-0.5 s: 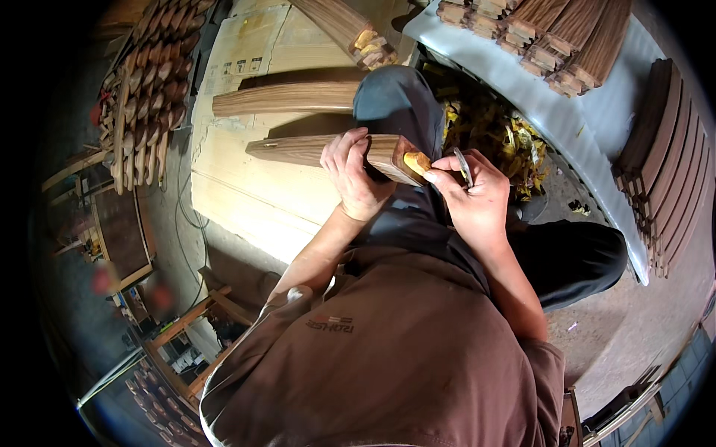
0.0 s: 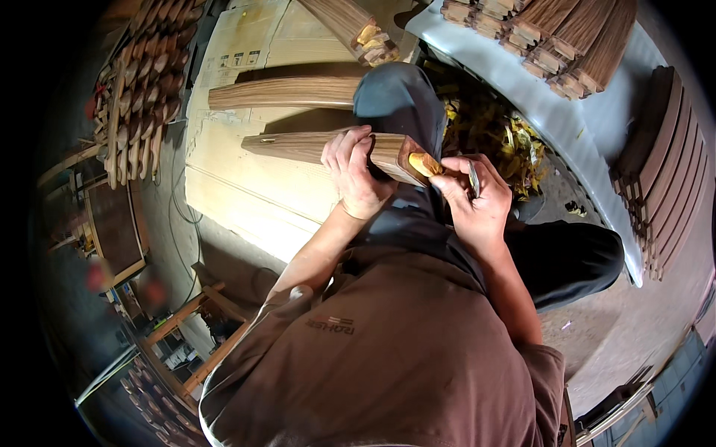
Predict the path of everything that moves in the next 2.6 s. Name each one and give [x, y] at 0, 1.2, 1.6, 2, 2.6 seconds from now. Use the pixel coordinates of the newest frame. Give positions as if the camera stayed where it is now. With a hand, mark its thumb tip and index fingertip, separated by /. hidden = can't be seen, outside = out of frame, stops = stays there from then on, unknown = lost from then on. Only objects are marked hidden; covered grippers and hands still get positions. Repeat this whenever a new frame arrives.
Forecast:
curved wooden piece with yellow-taped end: [333, 151] [323, 126] [321, 124] [320, 124] [332, 119]
metal utility knife: [473, 179] [525, 131] [506, 100] [487, 112] hidden
left hand: [394, 157]/[369, 136] [390, 147]/[397, 84] [389, 149]/[405, 87] stops
right hand: [436, 174]/[449, 172] [539, 95]/[493, 108] [489, 89]/[491, 76] [436, 121]/[443, 111] [499, 110]/[480, 98]

